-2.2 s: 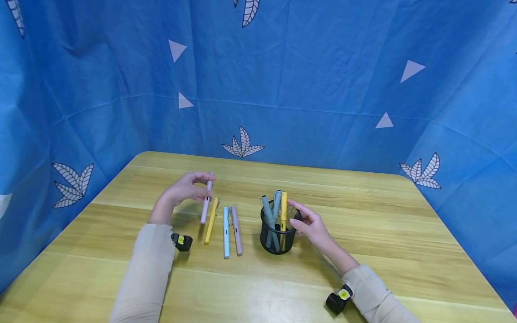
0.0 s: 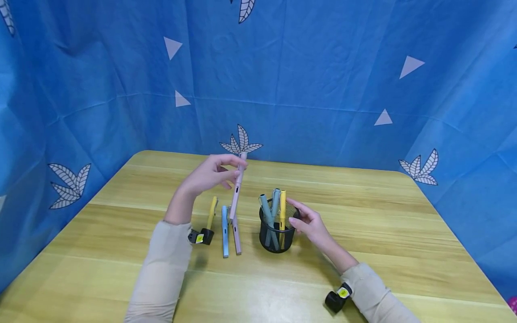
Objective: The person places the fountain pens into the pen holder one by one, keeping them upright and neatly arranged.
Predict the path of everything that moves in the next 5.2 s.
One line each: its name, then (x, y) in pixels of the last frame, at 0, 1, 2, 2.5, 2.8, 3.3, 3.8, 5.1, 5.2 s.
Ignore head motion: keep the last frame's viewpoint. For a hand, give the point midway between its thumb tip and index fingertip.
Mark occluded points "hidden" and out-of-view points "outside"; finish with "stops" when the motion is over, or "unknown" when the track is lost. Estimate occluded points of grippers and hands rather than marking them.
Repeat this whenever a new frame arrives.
pale pink fountain pen: (238, 187) (261, 188) (274, 205) (276, 213) (277, 217) stops
left hand: (246, 169) (263, 172) (278, 191) (279, 198) (279, 203) (281, 206) (279, 201) (259, 193) (258, 193)

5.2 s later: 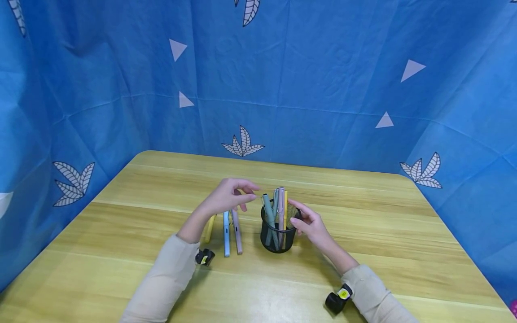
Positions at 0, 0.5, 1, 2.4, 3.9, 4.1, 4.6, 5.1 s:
left hand: (260, 193) (254, 192) (245, 192) (230, 194) (221, 202) stops

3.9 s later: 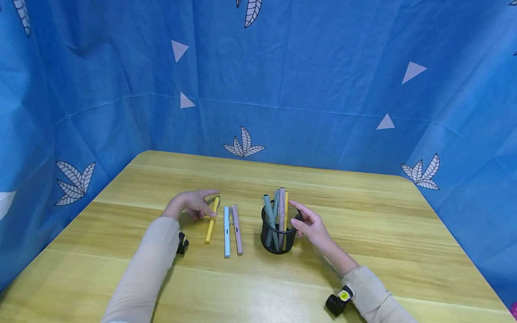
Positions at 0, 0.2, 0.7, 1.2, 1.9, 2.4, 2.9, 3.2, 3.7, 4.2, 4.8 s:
yellow fountain pen: (212, 220) (212, 220) (213, 219) (212, 218) (210, 218) (211, 217) (210, 217) (212, 216) (217, 214) (217, 213) (223, 204)
left hand: (221, 203) (221, 204) (222, 205) (221, 206) (218, 206) (218, 206) (217, 206) (217, 205) (221, 202) (223, 201) (230, 190)

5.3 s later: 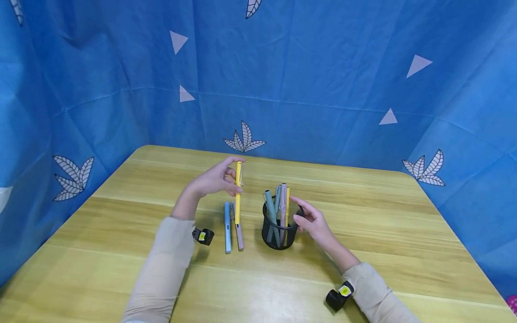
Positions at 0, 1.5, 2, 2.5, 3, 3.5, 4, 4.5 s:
yellow fountain pen: (238, 193) (267, 186) (273, 192) (273, 201) (275, 207) (277, 213) (278, 217) (277, 217)
left hand: (246, 174) (271, 166) (278, 173) (280, 182) (281, 188) (281, 193) (282, 196) (276, 191)

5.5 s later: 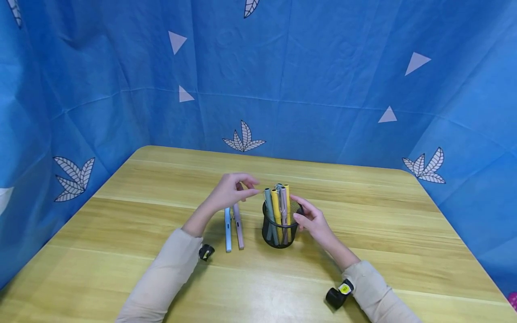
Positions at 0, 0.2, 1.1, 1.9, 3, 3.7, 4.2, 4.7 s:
left hand: (261, 188) (258, 188) (244, 187) (236, 195) (234, 205) stops

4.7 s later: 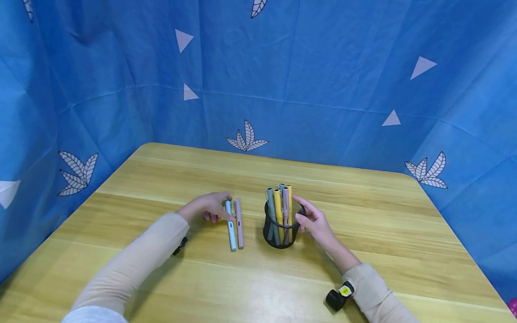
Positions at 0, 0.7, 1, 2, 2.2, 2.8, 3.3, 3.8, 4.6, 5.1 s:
light blue fountain pen: (231, 225) (230, 224) (230, 224) (238, 228) (237, 226) (238, 225) (242, 226) (241, 226) (244, 218) (244, 208)
left hand: (236, 208) (234, 210) (234, 209) (230, 207) (229, 207) (229, 209) (229, 211) (227, 212) (234, 199) (236, 183)

